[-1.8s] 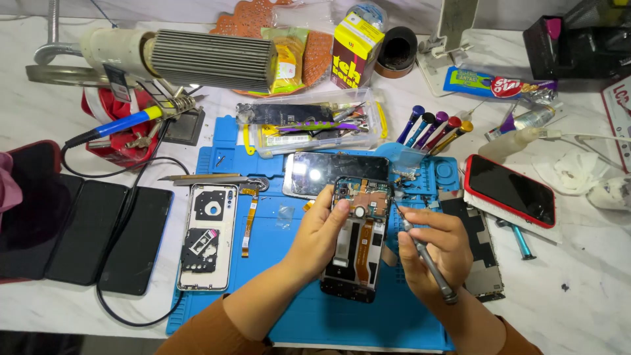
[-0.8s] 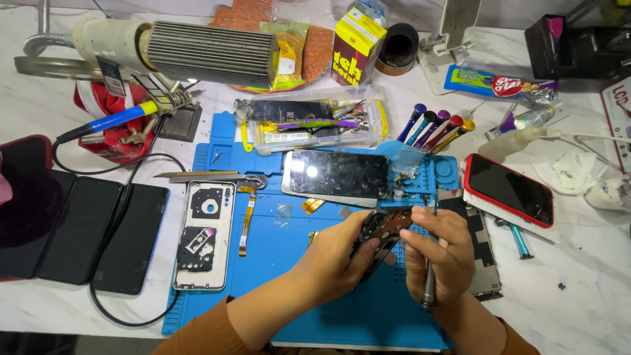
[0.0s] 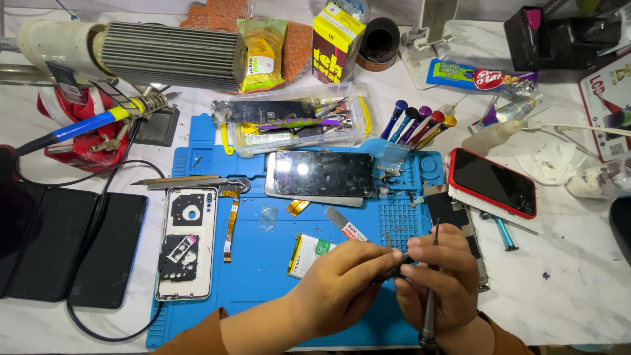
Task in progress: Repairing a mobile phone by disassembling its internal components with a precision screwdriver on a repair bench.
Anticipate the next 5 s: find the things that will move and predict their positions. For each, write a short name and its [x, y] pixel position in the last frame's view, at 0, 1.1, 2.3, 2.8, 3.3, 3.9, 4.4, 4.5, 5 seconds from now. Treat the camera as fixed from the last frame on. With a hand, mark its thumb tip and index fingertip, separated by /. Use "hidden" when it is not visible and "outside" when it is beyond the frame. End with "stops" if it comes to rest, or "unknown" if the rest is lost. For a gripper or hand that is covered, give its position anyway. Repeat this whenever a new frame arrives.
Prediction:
opened black phone chassis: [392, 268] [354, 244] [349, 249] [349, 249] [349, 250] [344, 257] [342, 261] [343, 261] [341, 254]
silver precision screwdriver: [431, 294] [437, 251] [430, 261] [425, 265] [436, 266] [435, 260] [424, 284] [420, 287] [410, 293]
left hand: [378, 276]/[400, 256] [346, 237]/[350, 201] [341, 221]/[345, 192] [341, 220]/[347, 191] [340, 220]/[346, 191] [354, 235]/[352, 195] [355, 243]/[356, 200] [355, 242]/[356, 199] [356, 236]/[346, 190]
right hand: [405, 285]/[409, 272] [412, 227]/[408, 227] [402, 235]/[395, 236] [389, 232]/[401, 235] [412, 235]/[407, 247] [444, 245]/[431, 229] [391, 264]/[408, 263] [385, 271]/[405, 267] [380, 270]/[398, 272]

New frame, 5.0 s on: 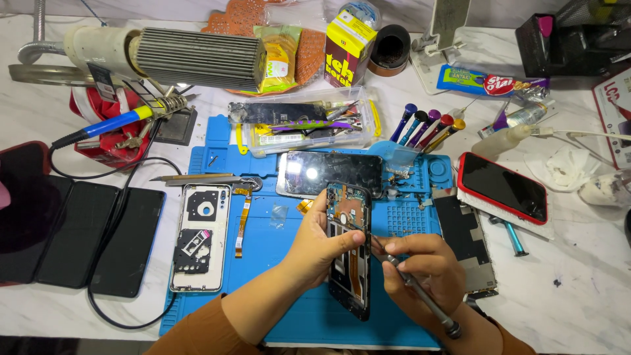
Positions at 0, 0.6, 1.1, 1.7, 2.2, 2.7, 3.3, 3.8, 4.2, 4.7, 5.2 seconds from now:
opened black phone chassis: [349, 250] [357, 259] [359, 265] [357, 273] [359, 269] [357, 267] [356, 262] [356, 257] [357, 265] [353, 268] [352, 273]
silver precision screwdriver: [416, 289] [428, 292] [433, 294] [431, 303] [430, 293] [430, 298] [430, 295] [432, 293] [424, 291] [417, 302] [414, 297]
left hand: [364, 233]/[355, 189] [376, 252]/[367, 205] [377, 259]/[372, 209] [373, 266]/[383, 223] [375, 261]/[379, 212] [374, 261]/[375, 216] [372, 255]/[364, 201] [377, 254]/[366, 200] [376, 258]/[372, 210] [369, 251]/[373, 210] [362, 257]/[372, 221]
right hand: [387, 267]/[405, 268] [398, 262]/[417, 267] [405, 265]/[427, 271] [405, 277]/[425, 279] [404, 262]/[422, 267] [408, 270]/[427, 272] [406, 268]/[424, 267] [407, 261]/[421, 264] [400, 266]/[414, 265] [391, 283]/[405, 277] [394, 273]/[405, 282]

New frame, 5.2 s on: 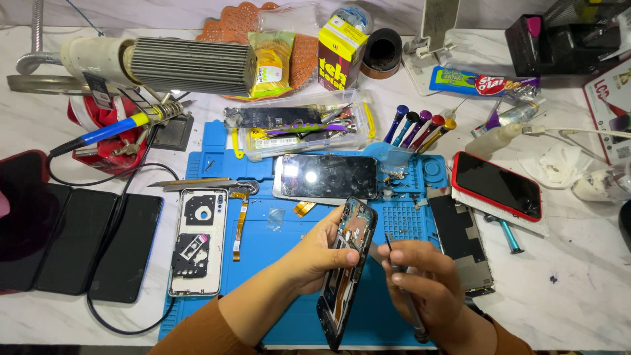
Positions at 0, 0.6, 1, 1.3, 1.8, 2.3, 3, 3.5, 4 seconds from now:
opened black phone chassis: [347, 272] [350, 269] [350, 263] [353, 256] [345, 249] [340, 245] [341, 255] [344, 232] [338, 236]
silver precision screwdriver: [407, 294] [437, 304] [442, 301] [453, 291] [449, 301] [449, 300] [413, 294] [412, 281] [400, 275]
left hand: [356, 256]/[366, 220] [363, 258]/[372, 211] [367, 257]/[366, 209] [373, 257]/[361, 210] [363, 238]/[341, 186] [353, 225]/[345, 184] [355, 237]/[355, 190] [299, 187]/[345, 183] [291, 187]/[348, 185]
right hand: [388, 271]/[398, 279] [396, 276]/[409, 275] [399, 272]/[411, 270] [410, 267]/[422, 262] [402, 273]/[407, 271] [406, 273]/[413, 268] [384, 264]/[394, 262] [375, 256]/[381, 247] [361, 253]/[367, 244]

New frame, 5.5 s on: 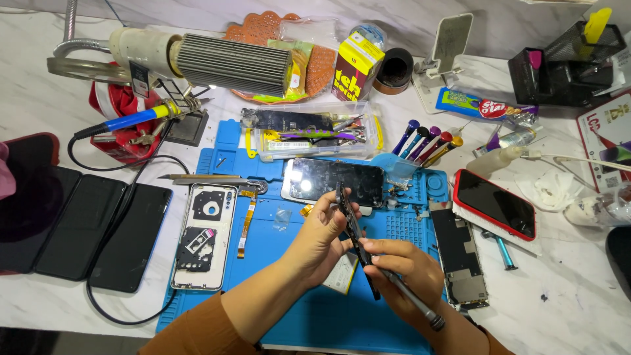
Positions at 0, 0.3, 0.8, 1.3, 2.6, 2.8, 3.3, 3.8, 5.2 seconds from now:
opened black phone chassis: [357, 240] [357, 239] [357, 239] [357, 240] [361, 245] [361, 245] [367, 248] [370, 252] [375, 256]
silver precision screwdriver: [408, 294] [409, 294] [410, 294] [410, 294] [418, 317] [416, 315] [426, 317] [420, 316] [420, 327]
left hand: [341, 214]/[347, 192] [340, 215]/[347, 192] [343, 216]/[347, 193] [341, 218]/[349, 195] [339, 235]/[363, 199] [339, 232]/[362, 199] [345, 238]/[364, 201] [355, 257]/[372, 210] [373, 276]/[373, 214]
right hand: [365, 271]/[375, 263] [367, 271]/[375, 265] [368, 269]/[374, 265] [368, 268]/[377, 266] [374, 285]/[380, 280] [372, 282]/[378, 278] [381, 284]/[386, 282] [383, 288]/[391, 282] [388, 301]/[397, 295]

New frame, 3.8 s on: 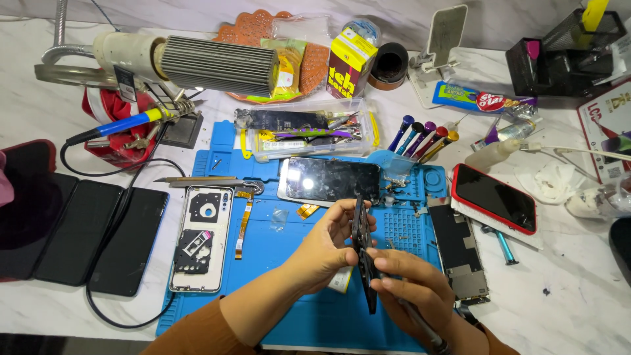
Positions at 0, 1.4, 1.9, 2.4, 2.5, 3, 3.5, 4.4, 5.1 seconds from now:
opened black phone chassis: [364, 251] [369, 255] [368, 255] [365, 248] [363, 246] [364, 249] [362, 248] [359, 238] [360, 240]
silver precision screwdriver: [414, 316] [414, 326] [415, 328] [411, 322] [411, 320] [415, 316] [414, 315] [415, 305] [416, 294]
left hand: [348, 257]/[367, 208] [367, 275]/[368, 213] [366, 273]/[368, 213] [363, 263]/[363, 210] [356, 256]/[360, 205] [354, 243]/[359, 204] [354, 242]/[359, 204] [345, 222]/[351, 194] [354, 219]/[347, 193]
right hand: [378, 287]/[384, 281] [382, 301]/[391, 295] [381, 298]/[391, 297] [379, 288]/[385, 292] [377, 284]/[383, 287] [378, 279]/[385, 280] [375, 275]/[381, 281] [374, 261]/[383, 273] [373, 255]/[380, 266]

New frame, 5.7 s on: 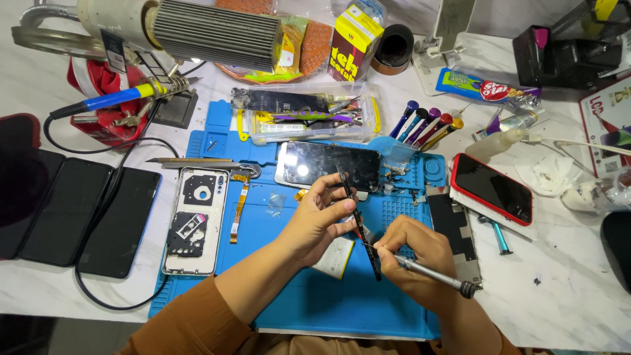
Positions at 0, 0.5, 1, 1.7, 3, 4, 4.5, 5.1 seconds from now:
opened black phone chassis: [360, 226] [360, 225] [360, 225] [360, 225] [365, 212] [342, 230] [359, 253] [358, 254]
silver precision screwdriver: [430, 273] [433, 269] [433, 268] [417, 271] [402, 265] [405, 252] stops
left hand: [353, 204]/[344, 178] [354, 204]/[347, 179] [353, 205]/[347, 177] [353, 203]/[347, 177] [358, 204]/[346, 170] [296, 179]/[362, 176] [326, 189]/[378, 204] [330, 195]/[378, 207]
right hand: [378, 247]/[388, 254] [381, 255]/[395, 263] [383, 260]/[396, 267] [379, 273]/[390, 276] [371, 232]/[380, 228] [387, 238]/[383, 201] [380, 224]/[382, 219] [374, 227]/[381, 222]

